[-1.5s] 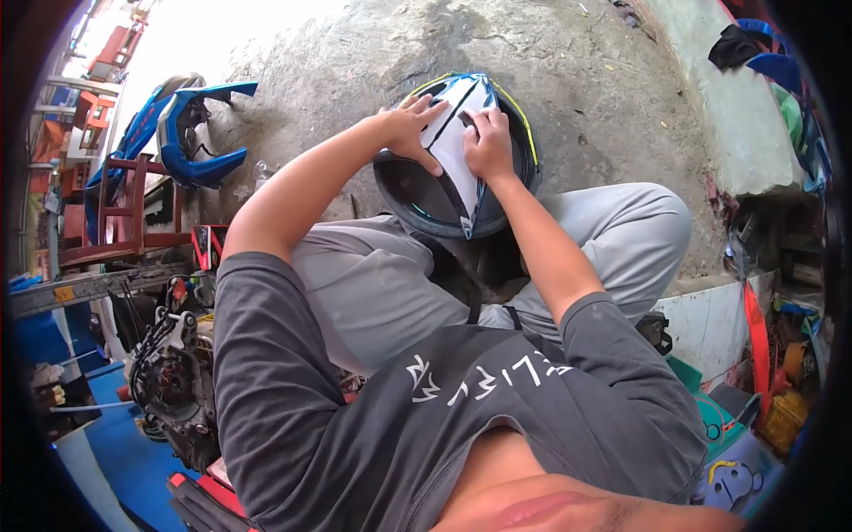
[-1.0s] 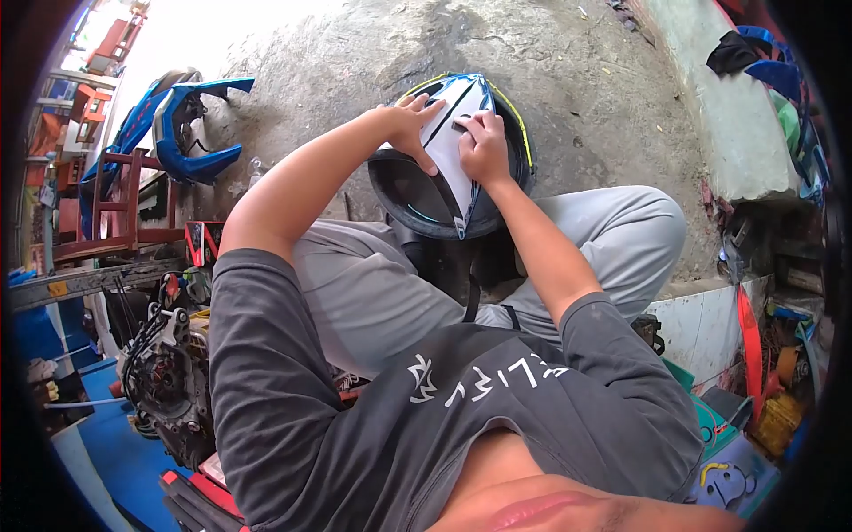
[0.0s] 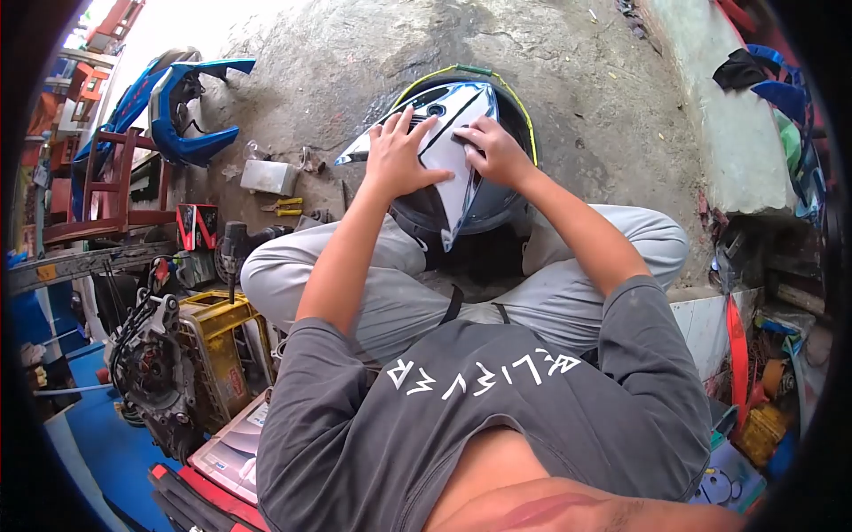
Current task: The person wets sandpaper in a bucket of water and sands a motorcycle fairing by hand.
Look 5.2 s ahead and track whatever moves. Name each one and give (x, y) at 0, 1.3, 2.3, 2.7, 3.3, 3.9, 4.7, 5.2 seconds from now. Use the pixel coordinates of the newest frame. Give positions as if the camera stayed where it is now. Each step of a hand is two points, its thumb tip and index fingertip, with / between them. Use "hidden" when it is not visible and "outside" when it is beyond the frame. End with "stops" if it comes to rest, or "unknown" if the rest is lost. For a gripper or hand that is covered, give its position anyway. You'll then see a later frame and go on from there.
white and blue pointed fairing panel: (447, 144) (460, 162) (465, 158) (461, 154) (465, 145) stops
small dark piece of sandpaper: (462, 138) (490, 141) (510, 145) (496, 149) (491, 141) (509, 133) (476, 143) (497, 133)
left hand: (446, 174)/(435, 116) (438, 156)/(417, 136) (458, 157)/(442, 126) (447, 145)/(437, 113) (459, 171)/(453, 129) stops
right hand: (469, 150)/(456, 133) (501, 146)/(498, 134) (514, 154)/(515, 144) (504, 158)/(500, 144) (490, 148)/(491, 135) (509, 142)/(504, 128) (481, 150)/(481, 136) (495, 141)/(498, 128)

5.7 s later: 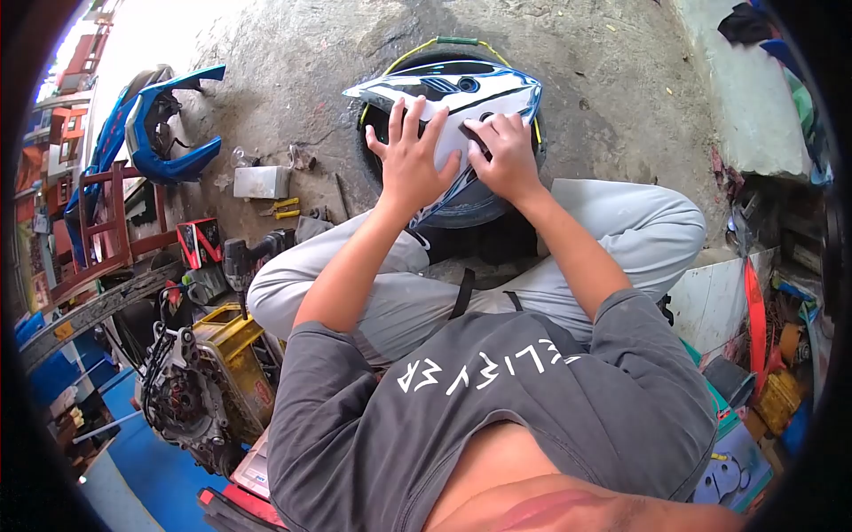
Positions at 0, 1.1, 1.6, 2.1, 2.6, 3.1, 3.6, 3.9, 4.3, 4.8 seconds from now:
small dark piece of sandpaper: (469, 130) (471, 129) (489, 117) (479, 122) (485, 119) (486, 115) (500, 109) (506, 105) (501, 108) (473, 125)
right hand: (476, 141)/(473, 123) (476, 142)/(469, 126) (490, 127)/(483, 111) (489, 129)/(476, 116) (490, 128)/(480, 114) (491, 122)/(484, 111) (500, 115)/(495, 107) (506, 112)/(499, 103) (504, 113)/(495, 102) (483, 135)/(470, 122)

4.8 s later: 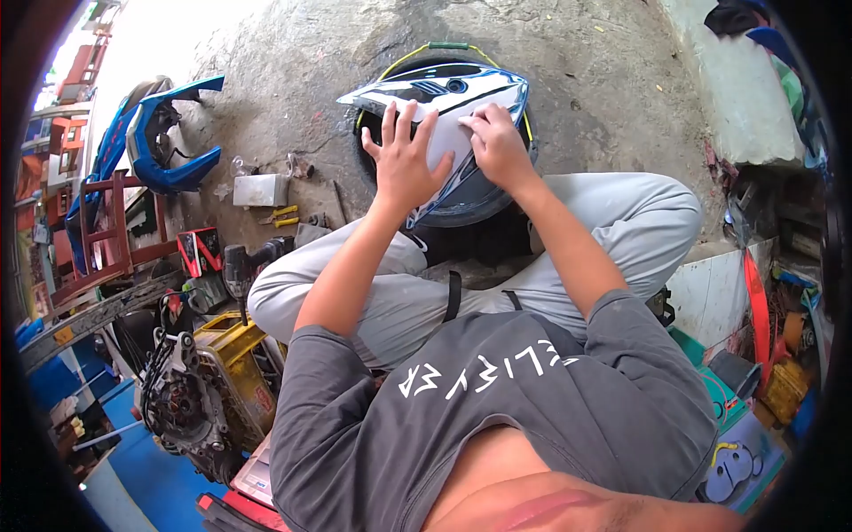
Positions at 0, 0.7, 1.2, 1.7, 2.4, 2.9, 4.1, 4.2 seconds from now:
small dark piece of sandpaper: (465, 125) (467, 123) (471, 117) (485, 110) (487, 112) (479, 114) (482, 108) (463, 119)
right hand: (475, 134)/(462, 122) (477, 131)/(462, 118) (481, 123)/(467, 113) (493, 116)/(481, 104) (494, 121)/(484, 108) (489, 125)/(477, 107) (486, 118)/(473, 105) (477, 125)/(463, 114)

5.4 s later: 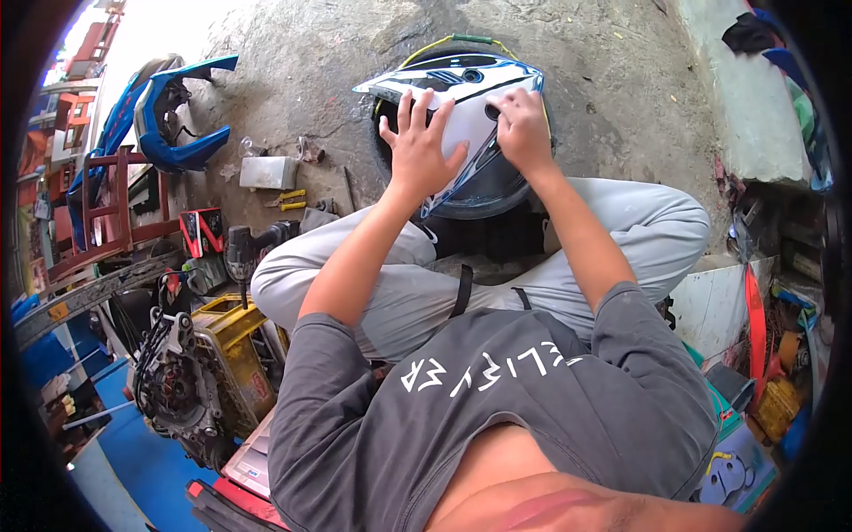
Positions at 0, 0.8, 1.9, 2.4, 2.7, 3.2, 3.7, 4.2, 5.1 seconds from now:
small dark piece of sandpaper: (493, 104) (478, 116) (490, 106) (485, 104) (497, 99) (484, 110) (487, 110) (497, 101) (492, 111)
right hand: (502, 113)/(489, 99) (488, 124)/(475, 111) (495, 111)/(484, 101) (488, 116)/(479, 99) (492, 112)/(485, 99) (491, 118)/(482, 106) (496, 115)/(491, 104) (500, 113)/(493, 98) (493, 121)/(489, 110)

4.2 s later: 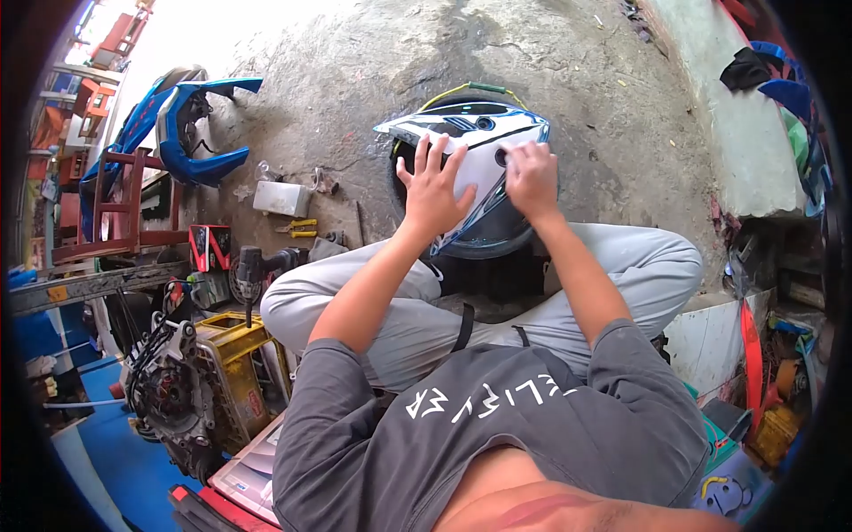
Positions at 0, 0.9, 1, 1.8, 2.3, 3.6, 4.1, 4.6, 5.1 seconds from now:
small dark piece of sandpaper: (507, 149) (502, 159) (511, 153) (508, 148) (500, 153) (502, 152) (505, 149) (513, 141) (525, 137)
right hand: (509, 160)/(504, 146) (503, 168)/(499, 157) (511, 161)/(509, 154) (506, 154)/(506, 141) (503, 159)/(503, 148) (505, 158)/(503, 146) (502, 155)/(501, 145) (511, 155)/(507, 139) (521, 149)/(518, 134)

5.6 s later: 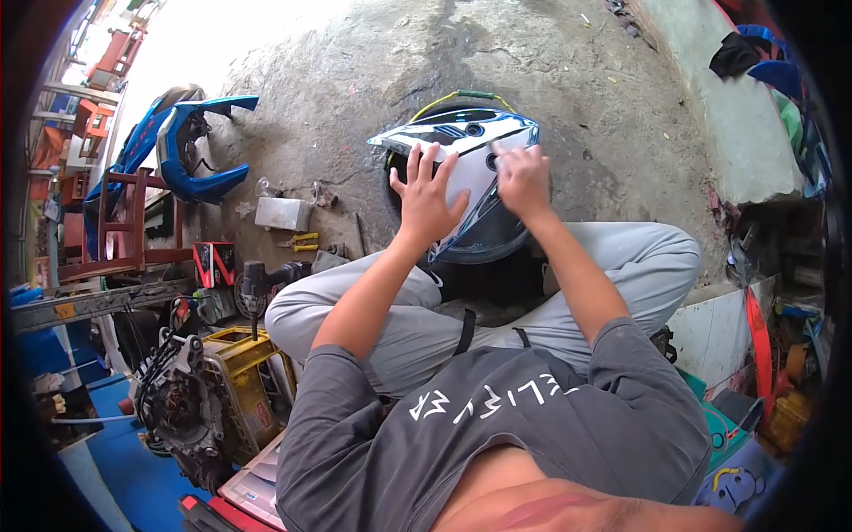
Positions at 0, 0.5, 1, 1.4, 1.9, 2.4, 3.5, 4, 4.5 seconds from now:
small dark piece of sandpaper: (498, 150) (492, 157) (484, 162) (482, 163) (489, 160) (522, 142) (528, 137) (517, 146) (493, 164)
right hand: (498, 164)/(493, 148) (498, 166)/(494, 150) (489, 174)/(486, 156) (488, 176)/(482, 158) (494, 170)/(490, 154) (518, 153)/(513, 140) (526, 145)/(523, 137) (512, 156)/(513, 142) (489, 169)/(492, 154)

